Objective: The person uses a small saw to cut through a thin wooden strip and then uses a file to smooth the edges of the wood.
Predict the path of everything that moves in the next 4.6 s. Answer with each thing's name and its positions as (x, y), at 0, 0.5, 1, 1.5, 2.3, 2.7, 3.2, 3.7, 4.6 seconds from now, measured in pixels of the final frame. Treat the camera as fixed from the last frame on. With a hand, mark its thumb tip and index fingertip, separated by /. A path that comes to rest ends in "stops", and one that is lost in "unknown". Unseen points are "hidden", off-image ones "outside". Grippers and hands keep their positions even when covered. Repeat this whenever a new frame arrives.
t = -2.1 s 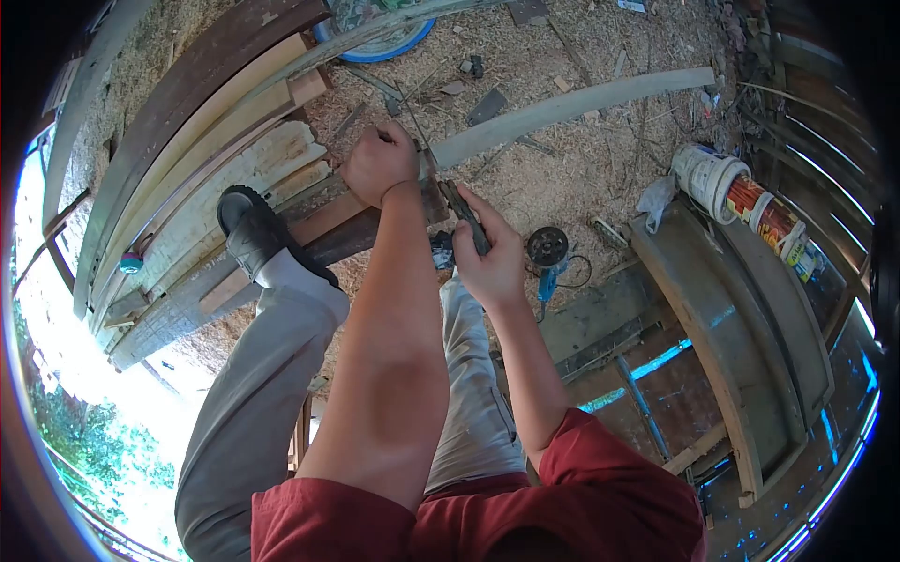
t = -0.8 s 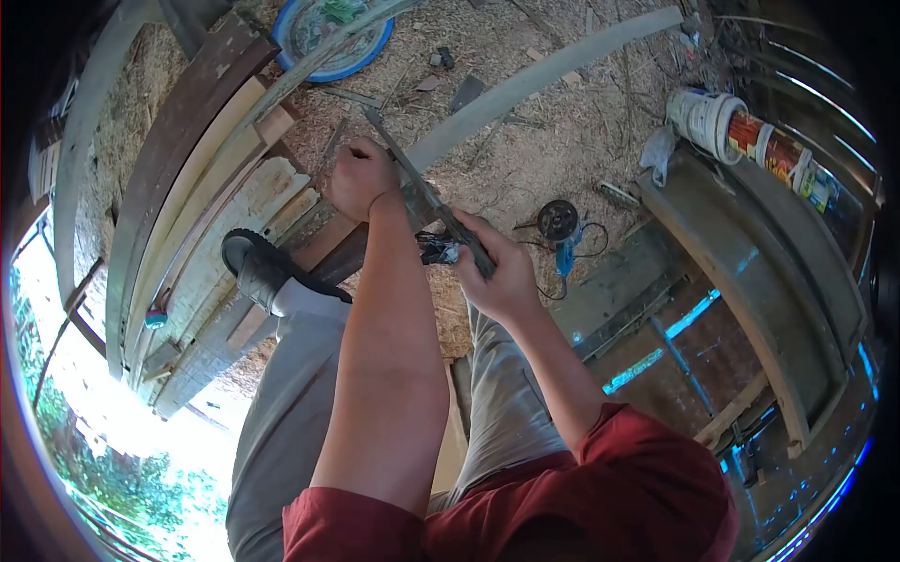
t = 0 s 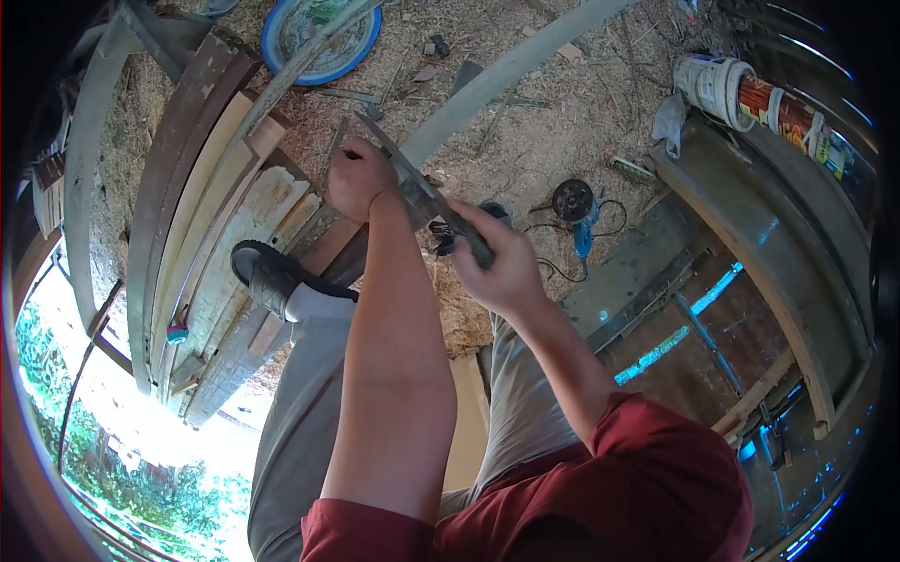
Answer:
small hand saw with dark handle: (426, 191) (422, 186) (438, 205) (436, 198) (416, 179) (420, 181) (402, 165) (365, 159) (402, 180)
right hand: (458, 243)/(455, 205) (451, 232)/(451, 194) (471, 260)/(467, 223) (463, 244)/(461, 205) (442, 223)/(442, 188) (444, 223)/(444, 190) (430, 204)/(431, 174) (391, 204)/(384, 134) (421, 229)/(432, 185)

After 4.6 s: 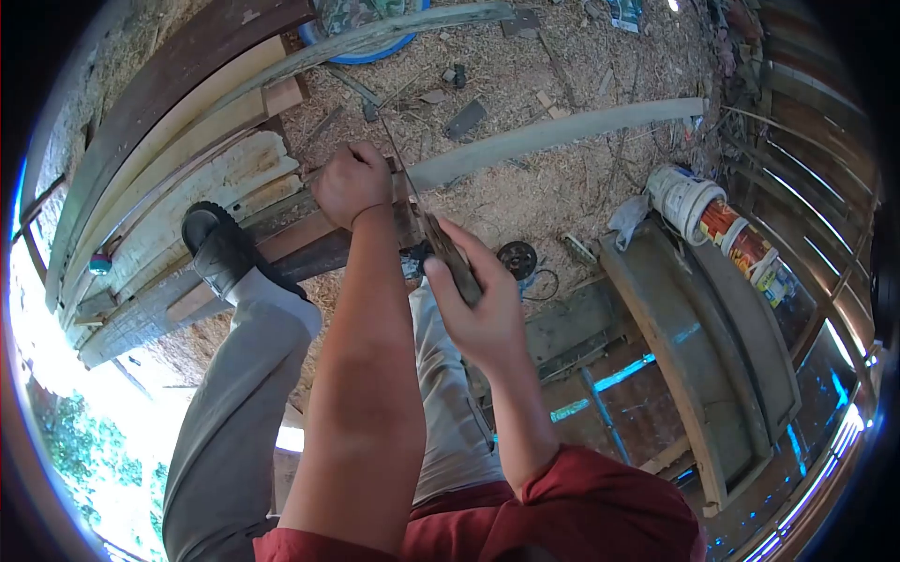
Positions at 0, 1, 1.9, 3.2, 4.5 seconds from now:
small hand saw with dark handle: (423, 214) (419, 220) (419, 193) (421, 213) (430, 238)
right hand: (430, 269)/(446, 228) (444, 282)/(439, 242) (438, 235)/(440, 215) (442, 257)/(448, 235) (451, 282)/(455, 264)

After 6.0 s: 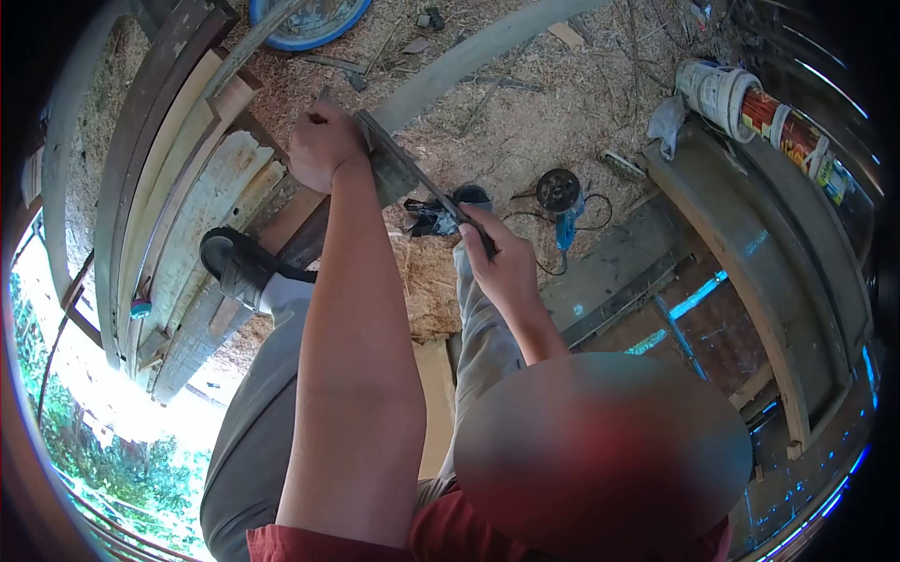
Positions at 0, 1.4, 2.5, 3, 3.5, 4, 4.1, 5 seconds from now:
small hand saw with dark handle: (427, 184) (408, 164) (389, 142) (392, 147) (407, 161) (419, 172) (418, 176) (423, 190)
right hand: (465, 229)/(466, 208) (442, 208)/(447, 185) (419, 179)/(423, 160) (420, 184)/(425, 162) (437, 202)/(440, 183) (450, 215)/(454, 194) (450, 223)/(454, 203) (448, 266)/(444, 218)

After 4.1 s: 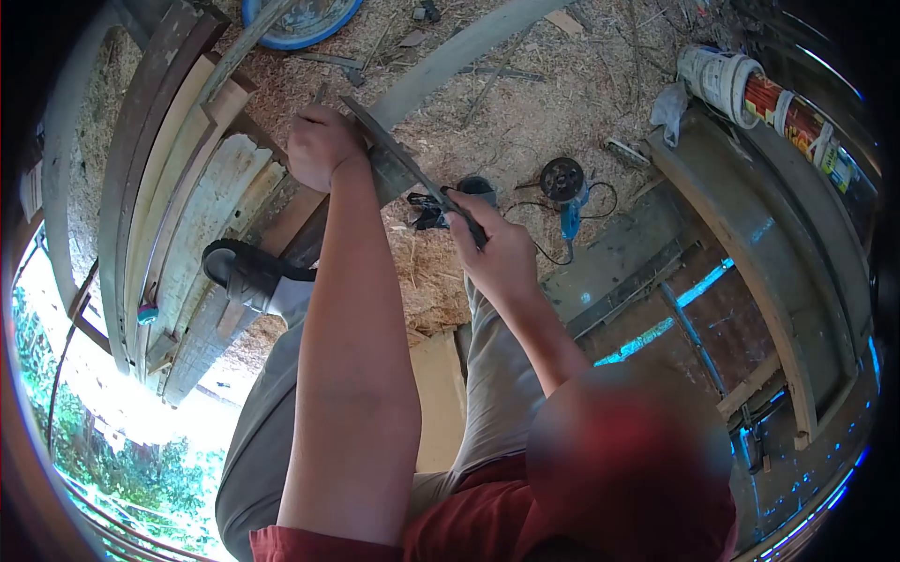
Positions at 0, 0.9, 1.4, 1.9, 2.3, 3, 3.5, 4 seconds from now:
small hand saw with dark handle: (418, 173) (422, 188) (385, 184) (336, 122) (375, 161) (345, 123) (338, 105) (383, 133)
right hand: (452, 219)/(456, 198) (450, 263)/(445, 215) (418, 253)/(412, 207) (359, 152)/(363, 122) (410, 208)/(403, 169) (376, 161)/(370, 128) (351, 144)/(357, 112) (424, 200)/(415, 139)

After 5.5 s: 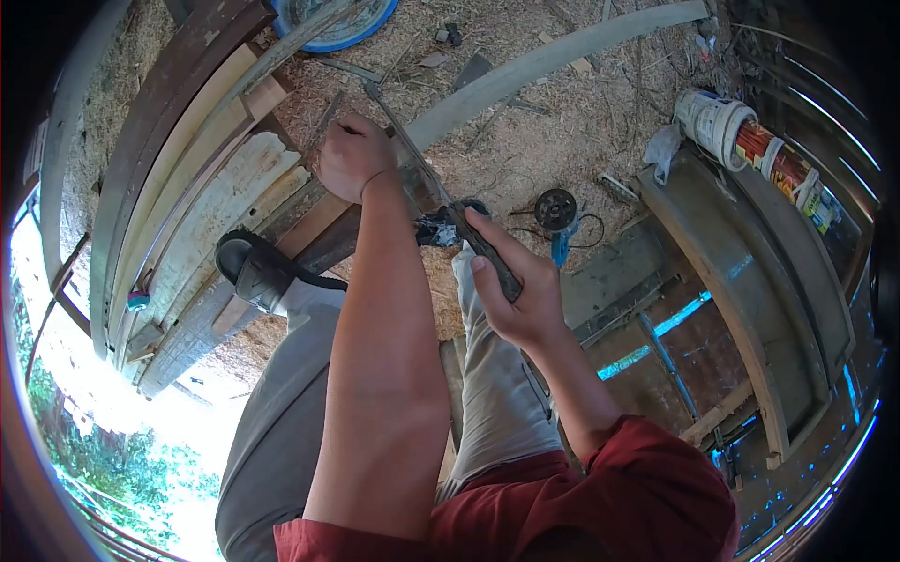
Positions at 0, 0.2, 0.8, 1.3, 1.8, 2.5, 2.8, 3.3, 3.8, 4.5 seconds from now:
small hand saw with dark handle: (442, 194) (438, 193) (449, 198) (453, 194) (444, 177) (424, 145) (411, 136) (392, 124) (393, 146) (459, 201)
right hand: (475, 261)/(475, 212) (474, 260)/(473, 214) (477, 260)/(478, 212) (474, 254)/(477, 206) (466, 237)/(469, 190) (448, 202)/(445, 168) (430, 198)/(437, 158) (411, 187)/(421, 148) (395, 203)/(413, 139) (497, 281)/(497, 224)

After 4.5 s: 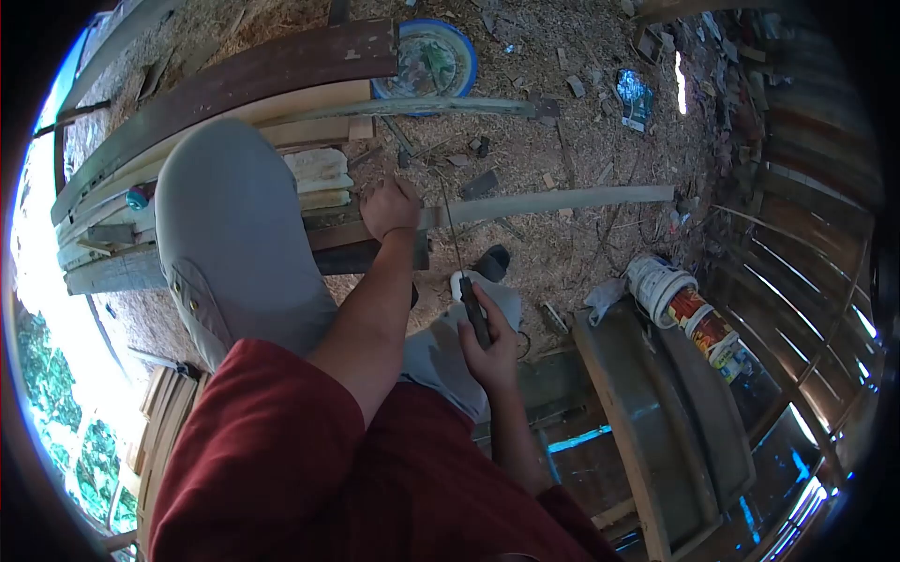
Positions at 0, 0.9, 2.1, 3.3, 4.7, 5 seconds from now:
small hand saw with dark handle: (461, 267) (442, 247) (442, 210) (436, 239) (437, 228) (438, 227)
right hand: (464, 321)/(476, 289) (450, 282)/(456, 262) (449, 233)/(459, 219) (434, 262)/(445, 252) (445, 258)/(450, 247) (445, 260)/(449, 252)

